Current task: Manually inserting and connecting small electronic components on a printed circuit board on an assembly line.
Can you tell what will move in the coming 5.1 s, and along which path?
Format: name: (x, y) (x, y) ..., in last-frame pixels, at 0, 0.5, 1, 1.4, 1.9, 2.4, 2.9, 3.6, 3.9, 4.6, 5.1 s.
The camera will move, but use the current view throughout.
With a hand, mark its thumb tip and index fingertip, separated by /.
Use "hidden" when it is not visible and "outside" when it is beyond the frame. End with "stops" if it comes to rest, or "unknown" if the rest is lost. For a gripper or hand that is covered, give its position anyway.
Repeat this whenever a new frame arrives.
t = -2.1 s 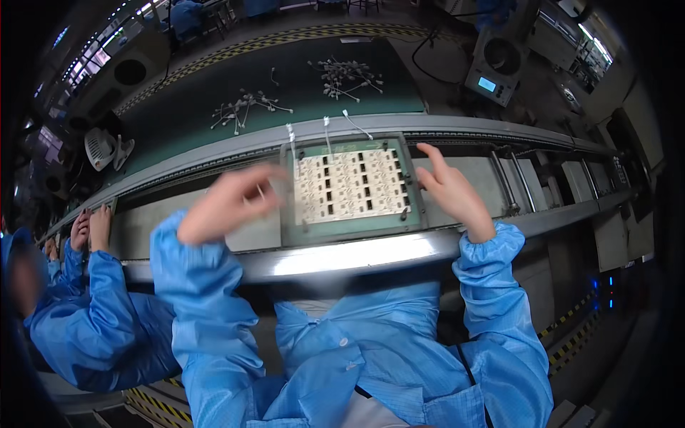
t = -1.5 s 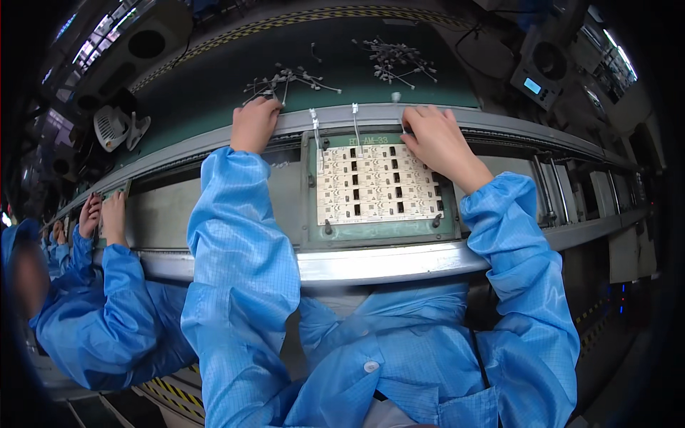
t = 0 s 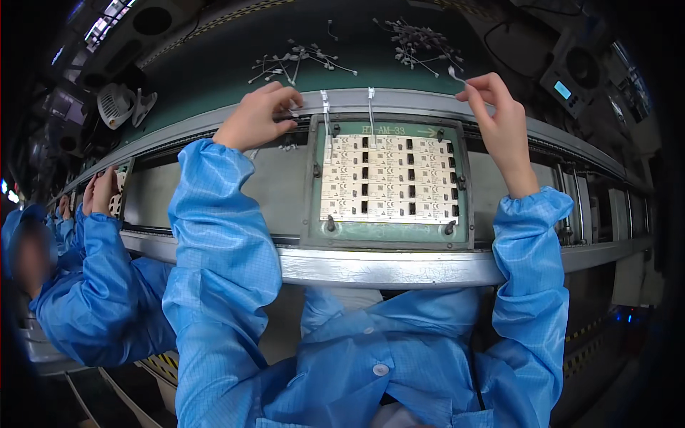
white connector wire: (462, 82) (416, 107) (410, 117) (408, 120) (407, 121) (405, 118) (412, 122) stops
white connector wire: (293, 111) (294, 78) (323, 101) (321, 118) (323, 118) (326, 119) (331, 124) (345, 145) (328, 142) stops
white connector wire: hidden hidden hidden hidden hidden hidden hidden hidden (425, 83) (410, 90) (400, 95)
left hand: (291, 119)/(296, 105) (290, 78)/(296, 66) (320, 102)/(327, 95) (315, 124)/(319, 117) (314, 135)/(319, 128) (316, 138)/(322, 131) (317, 164)/(321, 160) (324, 177)/(327, 169) (323, 170)/(325, 165) (315, 179)/(318, 176) (317, 197)/(327, 179)
right hand: (470, 88)/(470, 84) (432, 126)/(436, 123) (426, 146)/(430, 143) (433, 160)/(428, 152) (429, 150)/(431, 147) (439, 158)/(429, 148) (444, 94)/(443, 86) (468, 51)/(469, 52) (435, 93)/(440, 87) (431, 104)/(433, 101) (419, 112)/(419, 104)

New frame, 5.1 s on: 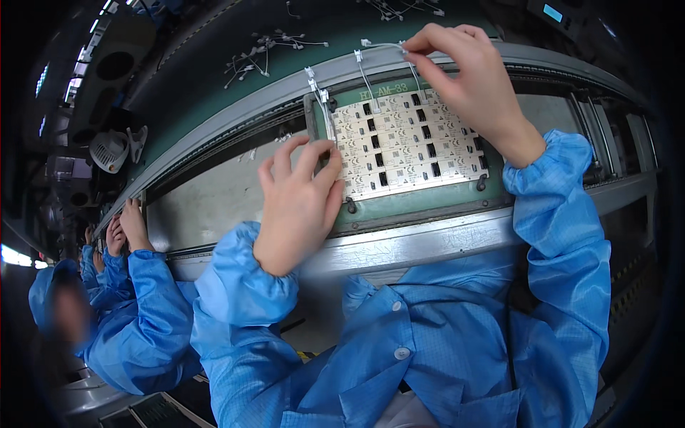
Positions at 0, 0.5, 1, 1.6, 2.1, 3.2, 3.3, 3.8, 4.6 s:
white connector wire: (385, 45) (350, 92) (367, 95) stops
white connector wire: hidden (263, 56) (257, 51) (326, 109) (337, 136) stops
white connector wire: hidden hidden hidden hidden (402, 2) (378, 98) (385, 103) (386, 109) (383, 109)
white connector wire: hidden hidden hidden hidden hidden (249, 58) (250, 58) (262, 50) (346, 156)
left hand: (332, 175)/(336, 154) (256, 76)/(261, 66) (256, 65)/(258, 53) (327, 127)/(327, 127) (338, 173)/(338, 169) (255, 69)/(251, 62) (255, 70)/(251, 63) (256, 55)/(261, 45) (344, 196)/(346, 191)
right hand: (415, 59)/(411, 50) (387, 111)/(380, 107) (400, 114)/(402, 111) (412, 38)/(412, 33) outside (392, 124)/(395, 119) (396, 131)/(400, 127) (407, 142)/(407, 138) (384, 0)/outside

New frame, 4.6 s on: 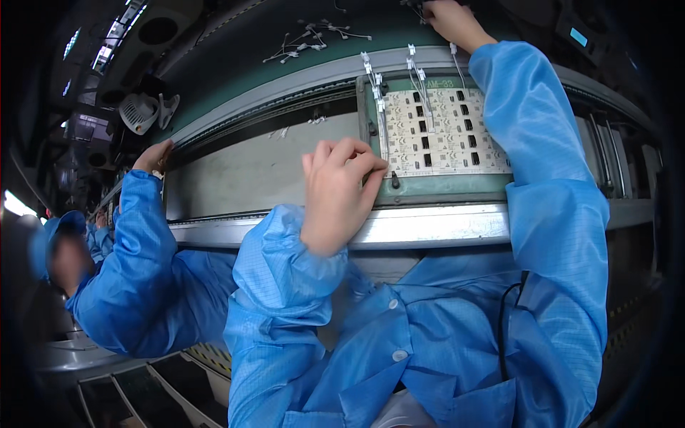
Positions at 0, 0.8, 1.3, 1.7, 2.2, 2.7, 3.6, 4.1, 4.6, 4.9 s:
white connector wire: (420, 11) (450, 10) (480, 13) (470, 64) (455, 84) (455, 84) hidden hidden hidden (458, 89)
white connector wire: hidden hidden hidden (365, 36) (379, 39) (402, 44) (429, 103) (426, 113) (427, 105) (422, 91)
white connector wire: hidden hidden hidden hidden hidden hidden hidden hidden (418, 24) (439, 16)
left hand: (375, 175)/(378, 169) (373, 167)/(380, 161) (357, 117)/(369, 107) (362, 42)/(366, 38) (348, 7)/(346, 6) (400, 76)/(399, 69) (436, 155)/(438, 142) (420, 150)/(421, 145) (426, 160)/(427, 154) (423, 149)/(419, 141)
right hand: (427, 17)/(424, 11) (479, 11)/(480, 10) (514, 31)/(507, 24) (483, 86)/(483, 77) (471, 111)/(471, 106) (475, 117)/(472, 114) (439, 57)/(438, 54) (426, 43)/(428, 44) (429, 31)/(427, 30) (445, 14)/(442, 14)

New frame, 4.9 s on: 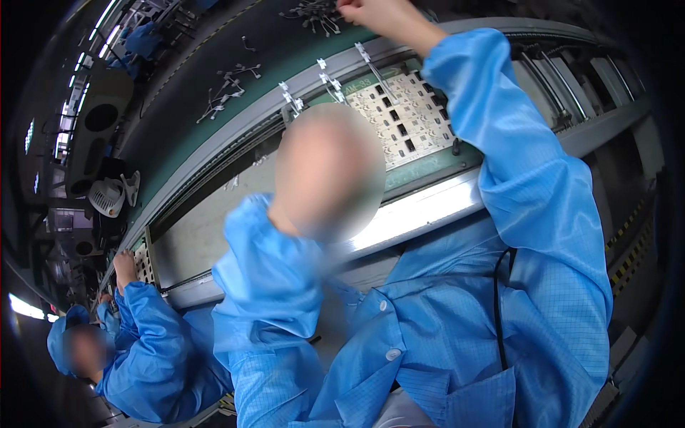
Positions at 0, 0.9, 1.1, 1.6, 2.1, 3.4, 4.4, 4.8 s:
white connector wire: (341, 98) (353, 120) stops
white connector wire: (340, 9) (384, 91) (394, 90) (386, 91) stops
white connector wire: hidden (238, 59) (268, 70) (356, 129) (349, 123) (364, 137) (360, 132) (360, 132)
white connector wire: hidden hidden hidden hidden hidden (445, 21) (382, 94) (372, 103)
white connector wire: hidden hidden hidden hidden hidden hidden (249, 77) (235, 70)
left hand: (361, 153)/(356, 147) (220, 62)/(224, 58) (264, 73)/(263, 68) (360, 148)/(355, 141) (357, 153)/(356, 144) (364, 174)/(369, 167) (252, 84)/(249, 78) (237, 68)/(235, 66)
right hand: (343, 6)/(342, 6) (411, 109)/(410, 104) (420, 111)/(420, 107) (411, 110)/(410, 107) (419, 70)/(412, 66) outside (405, 107)/(409, 102) (414, 110)/(415, 105)

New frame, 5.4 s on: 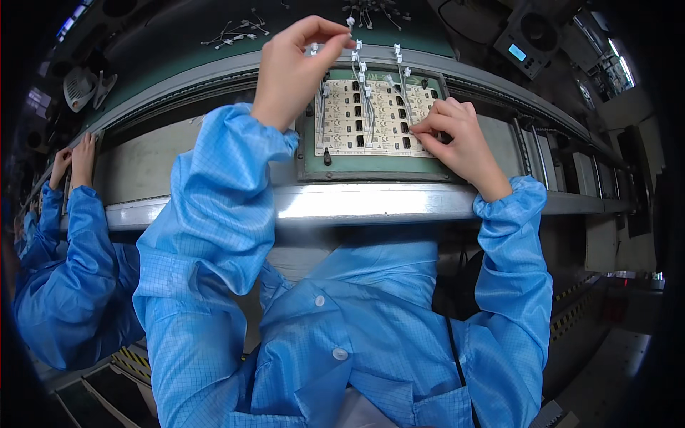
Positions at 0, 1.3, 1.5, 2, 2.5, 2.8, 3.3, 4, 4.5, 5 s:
white connector wire: (400, 68) (400, 68) (400, 68) (400, 68) (400, 68) (400, 68) (411, 70) (424, 73) (404, 79) (408, 79)
white connector wire: (404, 82) (404, 82) (404, 82) (404, 82) (404, 82) (408, 81) (415, 78) (424, 75) (400, 87) (405, 88)
white connector wire: (402, 102) (411, 108) (418, 114) stops
white connector wire: (350, 32) (409, 117) (420, 118) stops
left hand: (345, 40)/(347, 35) (401, 126)/(402, 121) (406, 148)/(407, 142) (399, 152)/(401, 147) (409, 173)/(401, 152) (411, 126)/(387, 110) (402, 69)/(404, 62) (407, 73)/(413, 72) (363, 46)/(359, 36) (379, 67)/(382, 66)
right hand: (424, 137)/(420, 133) (433, 122)/(423, 116) (443, 52)/(438, 48) (451, 57)/(447, 54) (452, 55)/(448, 51) (453, 57)/(448, 53) (452, 57)/(447, 51) (438, 73)/(429, 62) (433, 82)/(422, 75) (441, 77)/(433, 71)

